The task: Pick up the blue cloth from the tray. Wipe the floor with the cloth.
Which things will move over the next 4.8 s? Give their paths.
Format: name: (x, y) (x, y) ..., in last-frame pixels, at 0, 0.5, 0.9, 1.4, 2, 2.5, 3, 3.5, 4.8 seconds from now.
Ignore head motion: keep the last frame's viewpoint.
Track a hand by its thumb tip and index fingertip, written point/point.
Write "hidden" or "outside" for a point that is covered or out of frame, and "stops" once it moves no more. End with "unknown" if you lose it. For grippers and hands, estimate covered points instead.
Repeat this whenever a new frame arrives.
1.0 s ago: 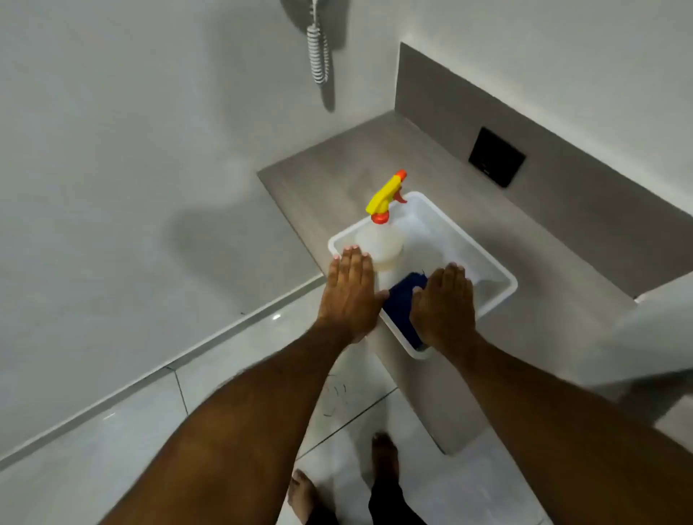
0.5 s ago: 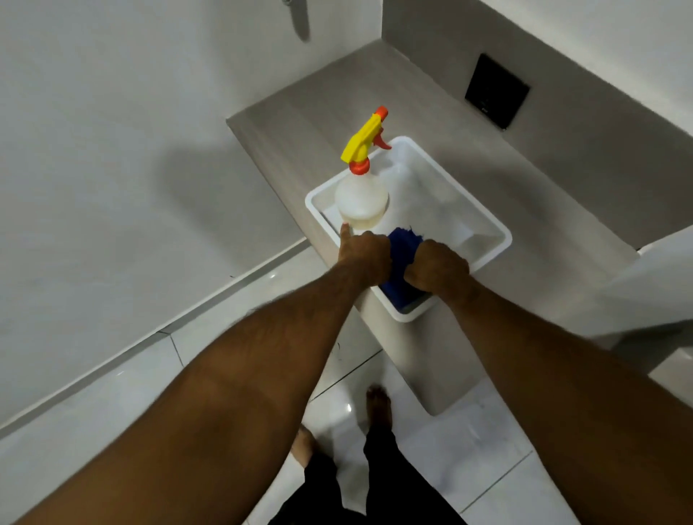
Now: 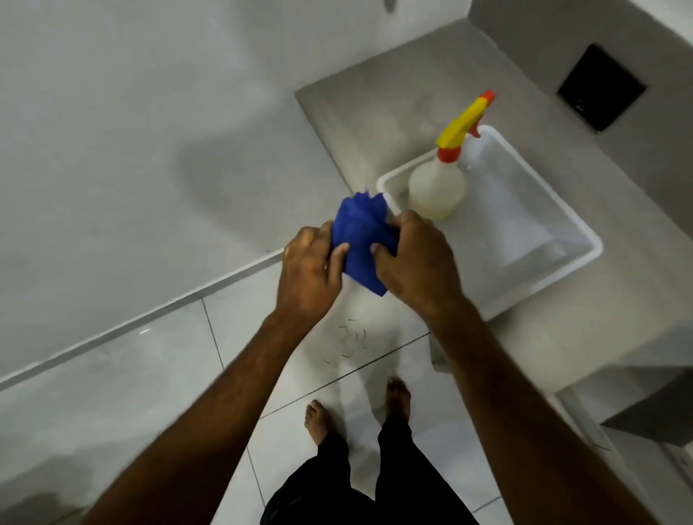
blue cloth: (364, 240) (311, 323) (334, 349) (335, 340) (318, 359) (335, 362) (326, 341) (338, 369) (356, 312)
left hand: (341, 243)/(334, 225) (298, 333)/(299, 331) (324, 358)/(325, 358) (316, 363)/(298, 340) (308, 378)/(283, 346) (312, 375)/(290, 340) (313, 375)/(293, 338) (312, 377)/(290, 344) (312, 374)/(285, 343)
right hand: (373, 242)/(386, 227) (319, 320)/(324, 314) (343, 347)/(344, 342) (338, 336)/(346, 320) (321, 373)/(311, 360) (338, 376)/(328, 362) (325, 355)/(321, 339) (329, 384)/(328, 366) (350, 317)/(353, 302)

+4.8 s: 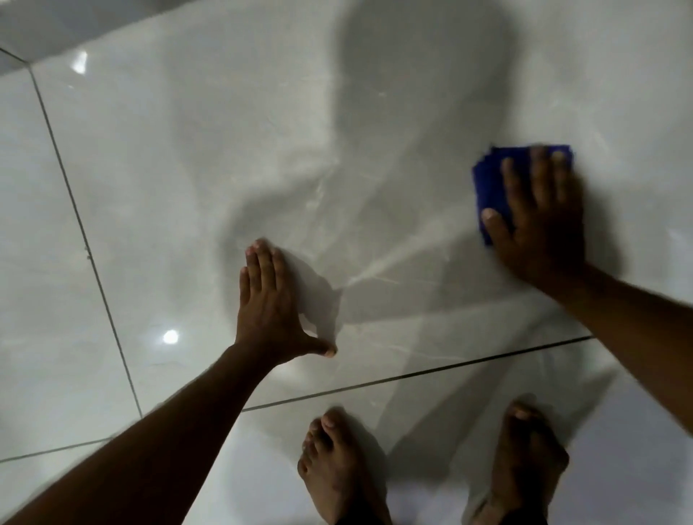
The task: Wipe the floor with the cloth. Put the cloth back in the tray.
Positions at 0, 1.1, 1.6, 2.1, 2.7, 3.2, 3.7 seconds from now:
blue cloth: (524, 195) (351, 345) (359, 403) hidden hidden hidden hidden
left hand: (342, 356)/(272, 249) (301, 358)/(254, 315) (332, 439)/(315, 393) unknown
right hand: (487, 207)/(512, 160) (349, 376)/(339, 324) (356, 442)/(389, 412) unknown

